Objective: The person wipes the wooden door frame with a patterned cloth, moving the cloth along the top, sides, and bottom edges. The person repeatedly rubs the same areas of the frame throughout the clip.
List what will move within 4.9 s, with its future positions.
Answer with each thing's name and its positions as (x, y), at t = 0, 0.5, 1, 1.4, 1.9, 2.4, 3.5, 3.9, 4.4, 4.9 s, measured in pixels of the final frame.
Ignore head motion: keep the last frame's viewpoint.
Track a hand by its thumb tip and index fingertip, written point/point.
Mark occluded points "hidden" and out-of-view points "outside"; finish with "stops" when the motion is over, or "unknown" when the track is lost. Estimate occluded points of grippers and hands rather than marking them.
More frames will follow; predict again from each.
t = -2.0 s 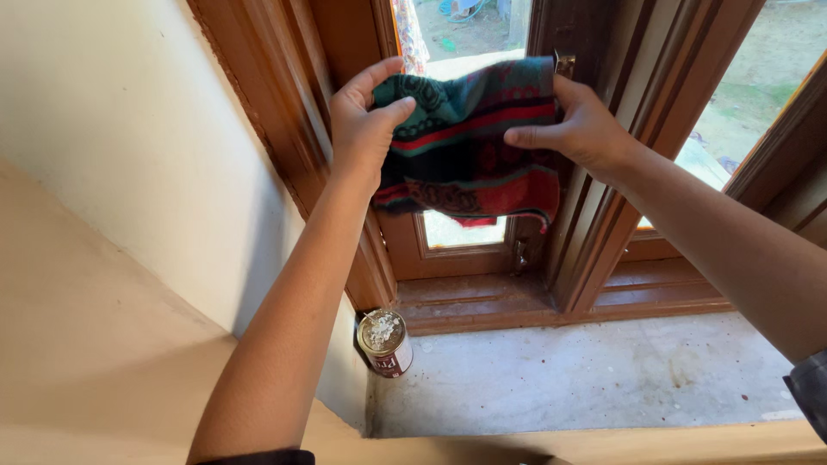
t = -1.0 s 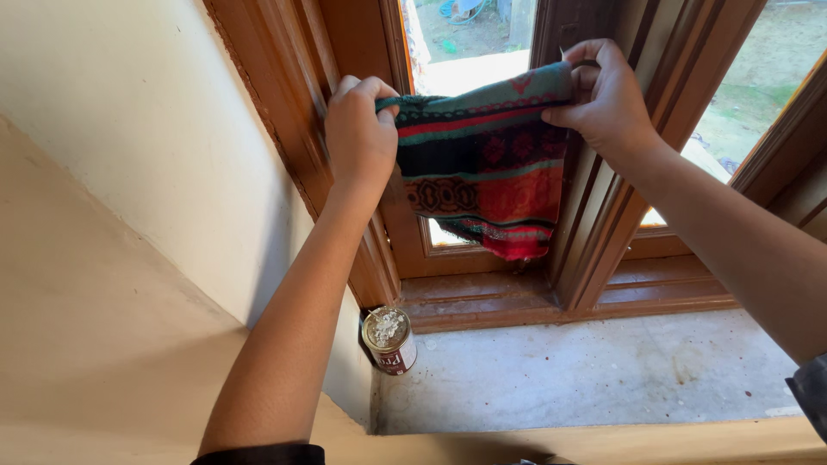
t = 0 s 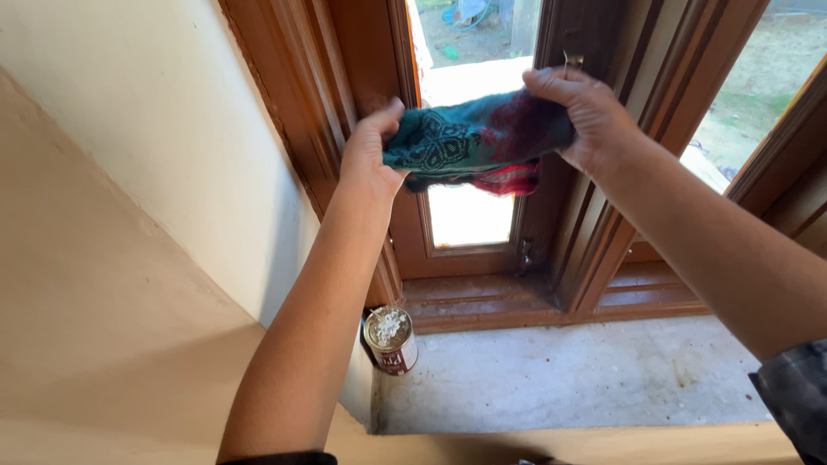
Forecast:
green, red and black patterned cloth: (476, 139) (485, 141) (474, 108) (485, 27) (465, 26) outside outside outside outside outside
left hand: (396, 93)/(394, 110) (415, 118)/(407, 55) (417, 78)/(408, 36) (408, 58)/(424, 34) (442, 78)/(427, 0) outside outside outside outside outside
right hand: (532, 73)/(536, 77) (538, 86)/(526, 85) (530, 122)/(516, 43) (535, 28)/outside (477, 68)/(441, 39) outside outside outside outside outside

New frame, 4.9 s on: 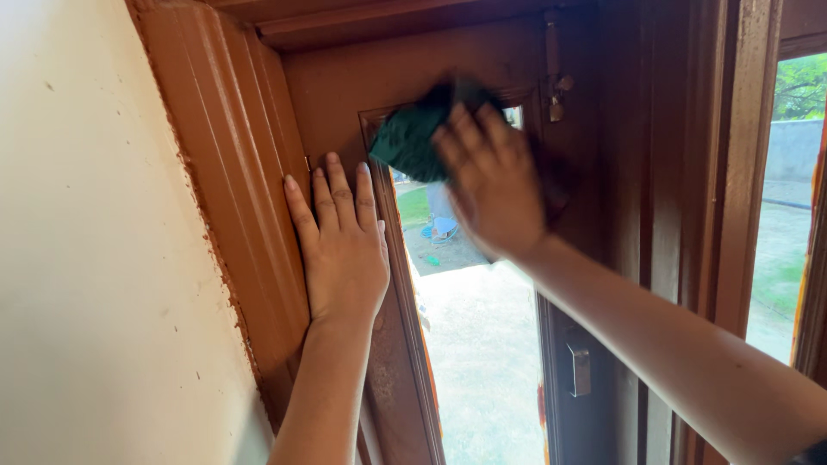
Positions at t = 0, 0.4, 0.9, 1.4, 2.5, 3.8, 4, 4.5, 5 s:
green, red and black patterned cloth: (468, 152) (465, 160) (457, 180) (467, 239) (466, 294) (448, 179) (432, 179) (485, 252) (461, 192)
left hand: (375, 221)/(357, 164) (379, 221)/(352, 176) (374, 221)/(354, 165) (380, 221)/(353, 165) (374, 235)/(370, 179) (517, 203)/(456, 144) (487, 199)/(435, 131) (518, 282)/(503, 220) (509, 203)/(477, 137)
right hand: (445, 183)/(441, 133) (435, 194)/(414, 144) (440, 228)/(406, 208) (448, 282)/(417, 255) (425, 322)/(418, 281) (522, 204)/(500, 169) (526, 145)/(524, 74) (527, 139)/(523, 103) (509, 149)/(522, 101)

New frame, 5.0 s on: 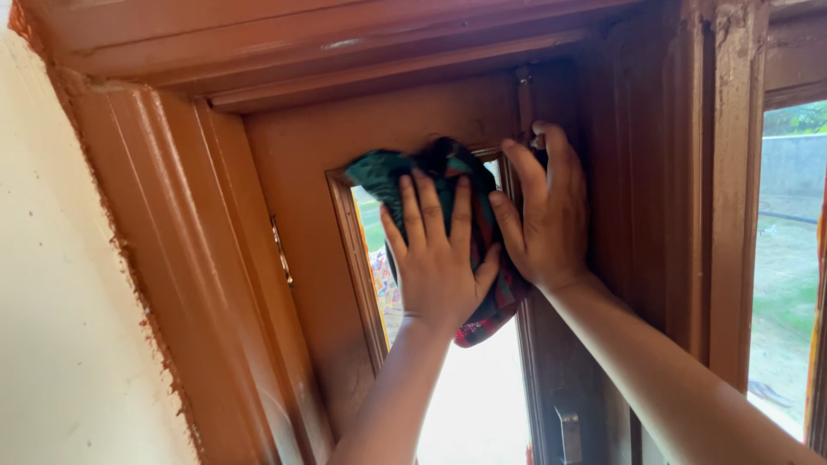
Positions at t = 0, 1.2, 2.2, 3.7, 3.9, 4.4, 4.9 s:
green, red and black patterned cloth: (446, 232) (470, 316) (413, 239) (485, 326) (458, 346) (439, 213) (428, 314)
left hand: (498, 244)/(461, 177) (511, 340)/(505, 273) (464, 264)/(441, 186) (533, 360)/(514, 289) (486, 382)/(480, 313) (492, 234)/(464, 166) (458, 337)/(447, 271)
right hand: (495, 190)/(507, 141) (520, 164)/(493, 129) (519, 121)/(524, 63) (507, 190)/(501, 151) (513, 185)/(500, 153) (497, 209)/(498, 161) (477, 219)/(495, 153)

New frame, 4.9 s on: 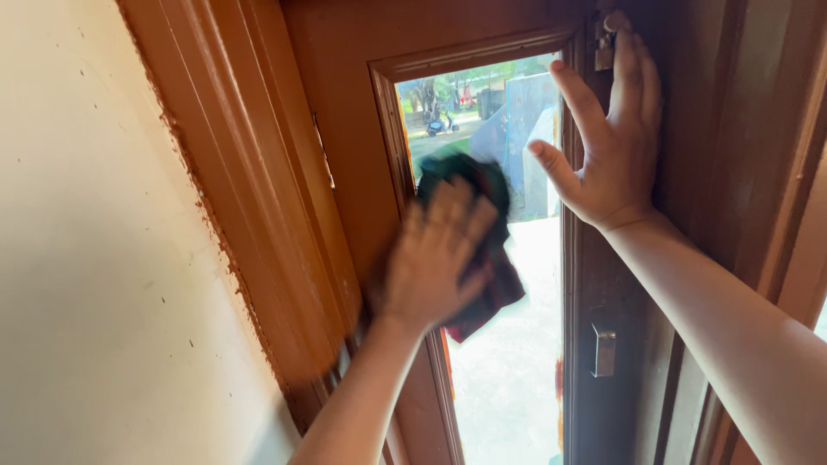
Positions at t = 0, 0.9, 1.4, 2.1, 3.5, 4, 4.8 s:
green, red and black patterned cloth: (463, 243) (473, 158) (538, 57) (424, 139) (458, 243) (422, 185) (512, 56)
left hand: (492, 268)/(487, 200) (499, 202)/(509, 116) (569, 111)/(569, 15) (447, 168)/(428, 100) (461, 283)/(472, 216) (446, 240)/(439, 135) (359, 134)/(349, 35)
right hand: (529, 141)/(557, 63) (545, 151)/(604, 60) (553, 146)/(600, 62) (536, 146)/(578, 71) (563, 164)/(560, 117) (453, 210)/(438, 135) (460, 64)/outside

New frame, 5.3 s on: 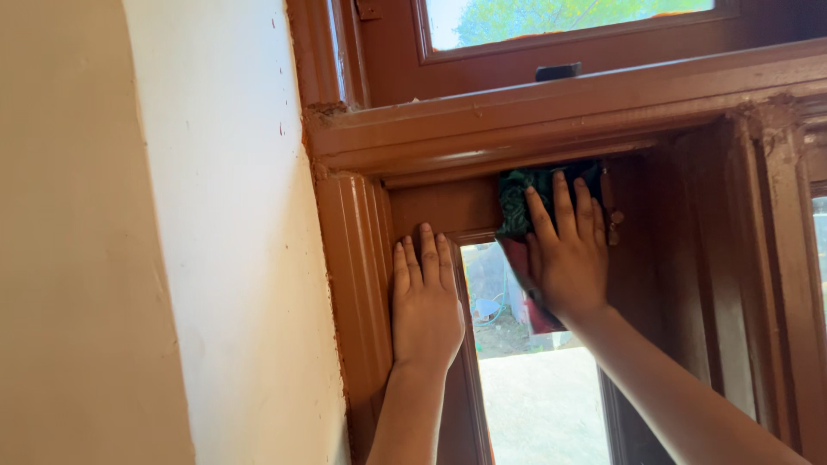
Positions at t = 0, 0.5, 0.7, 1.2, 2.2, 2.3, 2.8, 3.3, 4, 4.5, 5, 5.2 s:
green, red and black patterned cloth: (549, 239) (537, 241) (510, 251) (516, 294) (513, 331) (515, 397) (526, 286) (534, 457) (526, 395) (538, 393) (547, 463) outside
left hand: (446, 283)/(436, 234) (447, 287)/(434, 231) (451, 293)/(433, 235) (444, 282)/(430, 235) (443, 291)/(431, 243) (444, 294)/(432, 243) (449, 292)/(432, 245) (453, 319)/(445, 274) (470, 377)/(448, 333) (472, 417)/(449, 374) stops
right hand: (527, 233)/(528, 188) (525, 236)/(510, 200) (485, 248)/(480, 206) (497, 304)/(484, 259) (486, 357)/(467, 316) (493, 428)/(459, 399) (489, 305)/(492, 255) outside/(481, 453) (488, 422)/(478, 376) (497, 419)/(490, 372) outside/(494, 439) outside

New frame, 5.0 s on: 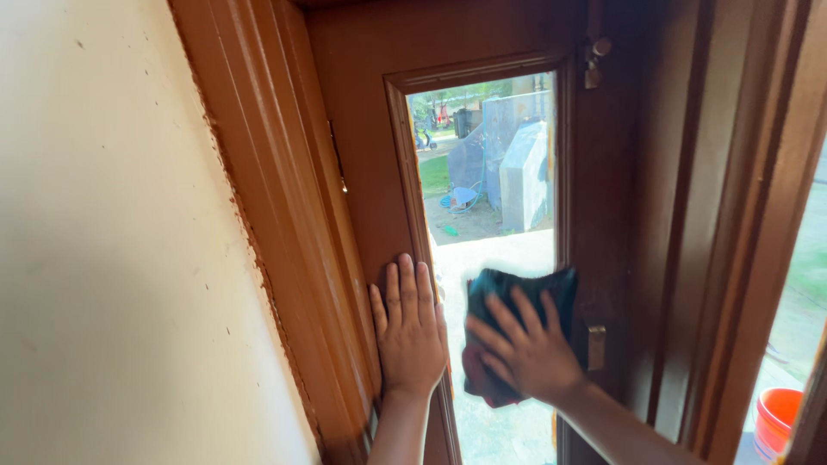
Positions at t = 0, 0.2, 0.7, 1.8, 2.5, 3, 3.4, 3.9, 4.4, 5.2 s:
green, red and black patterned cloth: (519, 333) (528, 363) (530, 162) (545, 129) (526, 104) (470, 132) (462, 158) (480, 263) (545, 268) (500, 230)
left hand: (441, 304)/(418, 263) (441, 304)/(419, 262) (435, 179)/(403, 105) (416, 185)/(396, 121) (448, 186)/(403, 121) (463, 197)/(414, 125) (461, 197)/(402, 133) (446, 262)/(399, 213) (437, 314)/(413, 274) (446, 359)/(428, 326)
right hand: (483, 364)/(467, 317) (510, 419)/(475, 358) (482, 192)/(478, 129) (501, 163)/(510, 95) (482, 129)/(484, 63) (433, 173)/(415, 116) (435, 221)/(413, 150) (496, 311)/(460, 280) (498, 301)/(492, 255) (440, 254)/(442, 211)

